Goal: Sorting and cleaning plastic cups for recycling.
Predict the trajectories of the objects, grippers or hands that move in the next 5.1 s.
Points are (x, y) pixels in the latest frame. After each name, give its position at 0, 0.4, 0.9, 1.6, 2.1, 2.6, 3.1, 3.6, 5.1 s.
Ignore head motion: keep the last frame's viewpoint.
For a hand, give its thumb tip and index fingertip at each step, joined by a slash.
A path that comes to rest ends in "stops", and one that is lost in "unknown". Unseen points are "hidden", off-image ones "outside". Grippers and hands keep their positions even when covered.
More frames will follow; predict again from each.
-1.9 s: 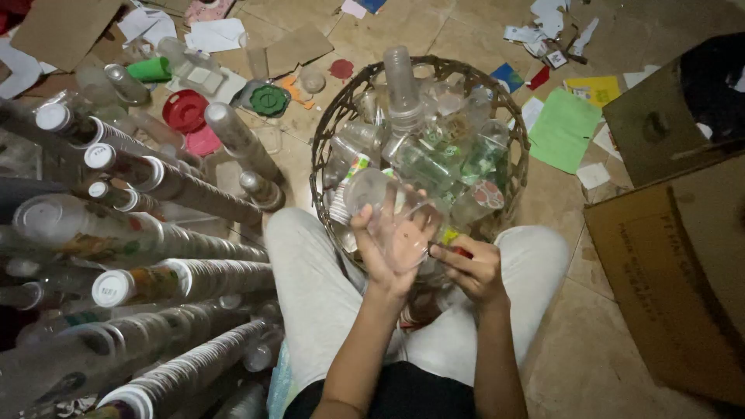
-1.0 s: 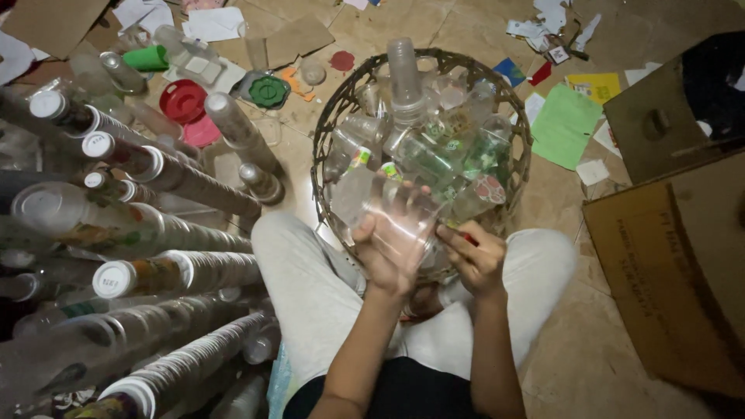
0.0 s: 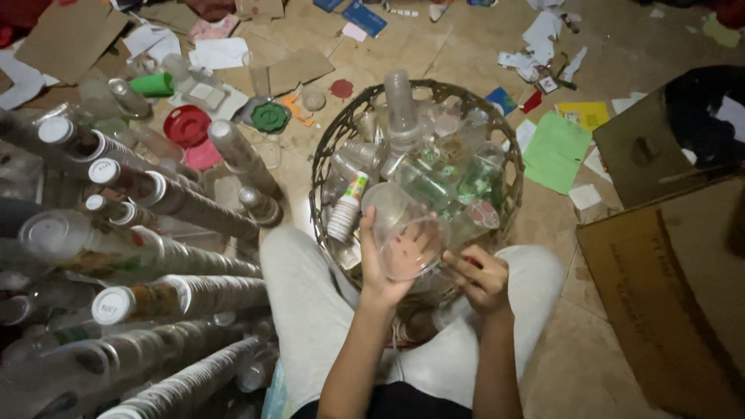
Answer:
clear plastic cup: (403, 230) (392, 217) (383, 232) (386, 227) (406, 231) (382, 225) (381, 223) (386, 223) (395, 227)
red-handled utility knife: (466, 262) (444, 264) (442, 265) (445, 259) (462, 261) (475, 257) (442, 271) (451, 266) (451, 285)
left hand: (365, 212)/(419, 208) (355, 214)/(400, 187) (357, 224)/(391, 205) (355, 216)/(392, 193) (384, 219)/(412, 199) (357, 214)/(386, 200) (355, 211)/(388, 197) (356, 214)/(390, 196) (383, 228)/(402, 196)
right hand: (448, 270)/(446, 251) (430, 276)/(424, 258) (426, 274)/(422, 255) (431, 269)/(425, 253) (445, 271)/(441, 252) (462, 259)/(462, 239) (427, 274)/(425, 250) (426, 265)/(435, 241) (433, 259)/(434, 258)

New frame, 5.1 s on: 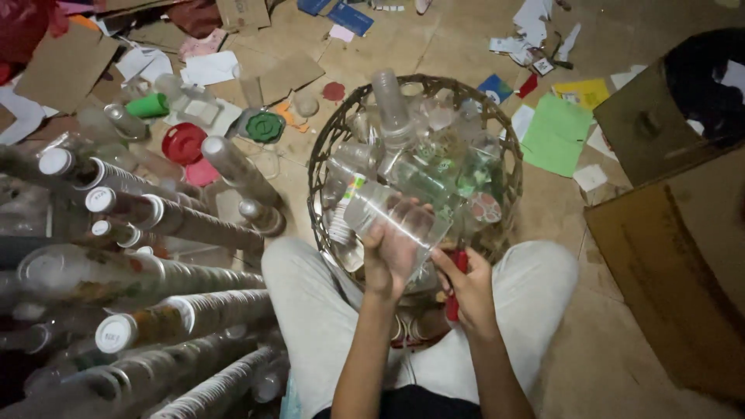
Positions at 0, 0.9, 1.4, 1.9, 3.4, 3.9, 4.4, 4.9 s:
clear plastic cup: (393, 226) (438, 245) (422, 244) (390, 250) (388, 252) (389, 249) (401, 255) (395, 245)
red-handled utility knife: (456, 279) (450, 298) (447, 295) (471, 263) (465, 281) (466, 272) (466, 268) (467, 264)
left hand: (380, 229)/(397, 194) (453, 260)/(415, 217) (435, 254)/(423, 222) (391, 266)/(359, 212) (428, 270)/(407, 218) (422, 266)/(378, 214) (437, 274)/(400, 219) (431, 255)/(392, 212)
right hand: (436, 255)/(437, 253) (451, 250)/(443, 243) (436, 246)/(432, 239) (478, 228)/(465, 209) (448, 297)/(445, 279) (455, 284)/(449, 259) (472, 279)/(458, 260) (460, 268)/(452, 248)

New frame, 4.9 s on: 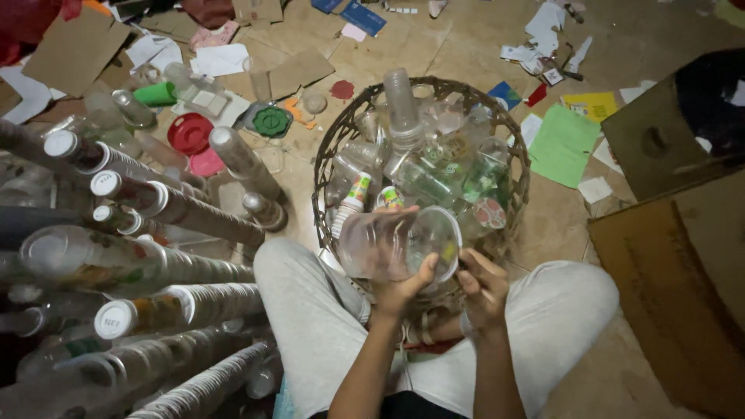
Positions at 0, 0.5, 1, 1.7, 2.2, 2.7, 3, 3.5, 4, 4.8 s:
clear plastic cup: (400, 246) (389, 240) (385, 238) (387, 243) (399, 251) (388, 246) (385, 245) (382, 245) (386, 255) (370, 246)
red-handled utility knife: (470, 269) (460, 267) (449, 258) (451, 268) (467, 277) (462, 266) (458, 266) (453, 278) (462, 278) (446, 261)
left hand: (436, 258)/(399, 212) (421, 250)/(384, 211) (413, 249)/(381, 212) (417, 258)/(384, 207) (429, 267)/(392, 212) (428, 253)/(404, 213) (418, 261)/(406, 218) (414, 263)/(400, 219) (417, 276)/(384, 219) (409, 257)/(364, 214)
right hand: (463, 273)/(457, 252) (450, 271)/(445, 251) (441, 264)/(437, 248) (446, 278)/(436, 256) (464, 285)/(459, 249) (452, 276)/(449, 247) (447, 272)/(446, 247) (443, 282)/(441, 262) (453, 290)/(448, 268) (436, 266)/(433, 238)

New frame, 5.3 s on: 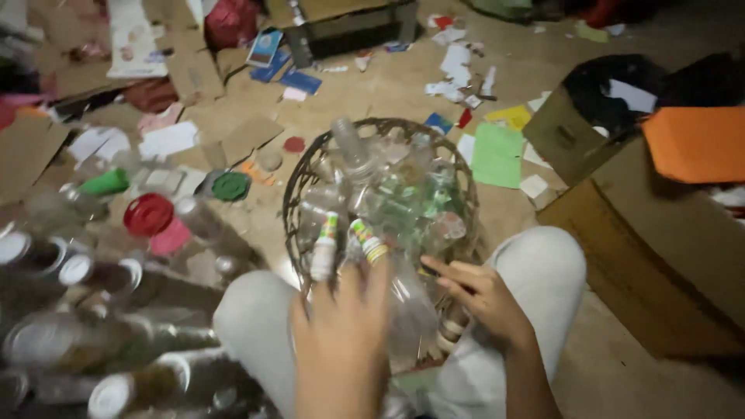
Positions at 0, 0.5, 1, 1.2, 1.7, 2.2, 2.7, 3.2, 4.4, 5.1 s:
clear plastic cup: (404, 308) (379, 316) (439, 304) (433, 226) (372, 190) (374, 194) (362, 195) (355, 203) (377, 205) (373, 219)
red-handled utility knife: (448, 277) (476, 249) (498, 227) (506, 219) (432, 236) (427, 227) (450, 245) (441, 248) (440, 231) (434, 217)
left hand: (391, 322)/(384, 261) (406, 316)/(423, 277) (457, 350)/(508, 288) (427, 229)/(433, 192) (374, 196)/(359, 168) (348, 200)/(383, 184) (352, 203)/(374, 170) (345, 221)/(350, 174) (351, 198)/(380, 192) (348, 201)/(381, 212)
right hand: (441, 283)/(426, 257) (360, 325)/(395, 244) (481, 247)/(465, 233) (505, 218)/(494, 203) (420, 245)/(408, 223) (411, 239)/(397, 215) (445, 240)/(442, 198) (437, 251)/(422, 228) (433, 236)/(427, 214) (419, 228)/(406, 202)

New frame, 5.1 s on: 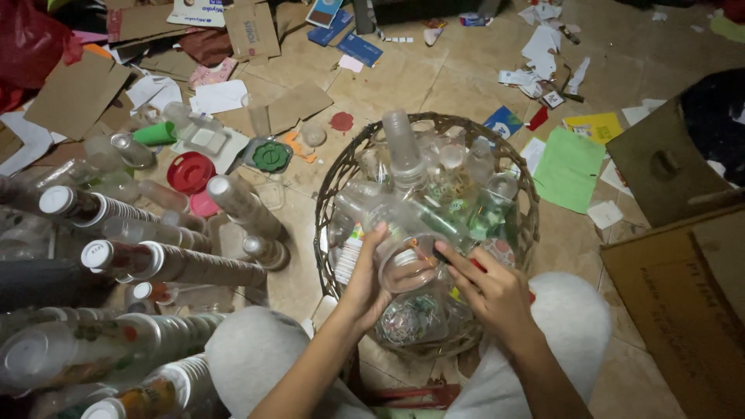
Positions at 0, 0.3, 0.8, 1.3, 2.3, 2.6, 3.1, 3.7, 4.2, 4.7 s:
clear plastic cup: (402, 247) (401, 241) (403, 244) (394, 235) (378, 235) (381, 236) (377, 238) (371, 238) (377, 246) (394, 251)
red-handled utility knife: (473, 264) (479, 265) (481, 269) (481, 279) (454, 300) (451, 294) (446, 285) (444, 280) (462, 291) (460, 292)
left hand: (377, 226)/(412, 238) (379, 222)/(419, 235) (379, 223)/(414, 236) (375, 222)/(407, 226) (415, 263)/(361, 208) (410, 255)/(350, 213) (404, 246)/(344, 213) (402, 243)/(342, 226) (412, 256)/(360, 223) (423, 268)/(375, 234)
right hand: (452, 271)/(442, 241) (456, 271)/(448, 240) (454, 273)/(451, 244) (463, 275)/(467, 240) (430, 308)/(439, 281) (428, 296)/(445, 286) (425, 284)/(437, 278) (424, 277)/(435, 271) (440, 295)/(451, 281) (440, 298)/(447, 280)

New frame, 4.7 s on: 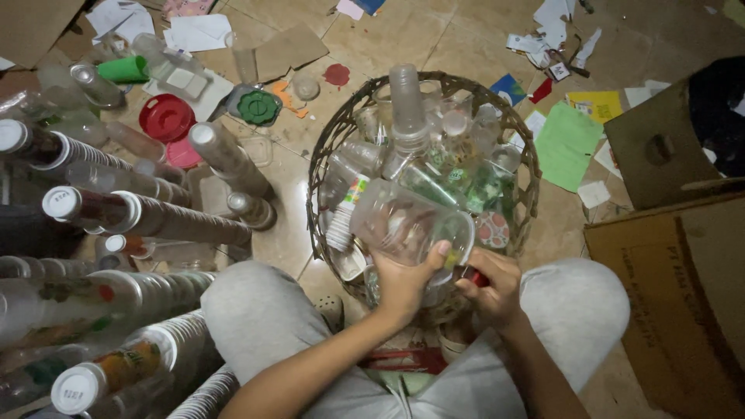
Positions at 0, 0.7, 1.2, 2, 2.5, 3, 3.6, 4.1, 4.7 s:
clear plastic cup: (411, 227) (416, 226) (411, 214) (418, 206) (438, 219) (442, 220) (414, 203) (390, 196) (408, 202)
red-handled utility knife: (476, 277) (474, 269) (467, 273) (480, 269) (504, 254) (512, 247) (473, 253) (466, 266) (457, 272)
left hand: (442, 249)/(390, 206) (441, 243)/(386, 204) (427, 231)/(371, 185) (424, 213)/(411, 190) (444, 217)/(445, 203) (440, 207)/(438, 208) (402, 200)/(400, 175) (379, 192)/(403, 170) (387, 196)/(412, 170)
right hand: (456, 282)/(461, 263) (454, 271)/(462, 258) (446, 276)/(453, 258) (449, 272)/(470, 253) (474, 237)/(483, 220) (489, 229)/(491, 225) (457, 249)/(449, 262) (448, 274)/(449, 271) (457, 280)/(454, 266)

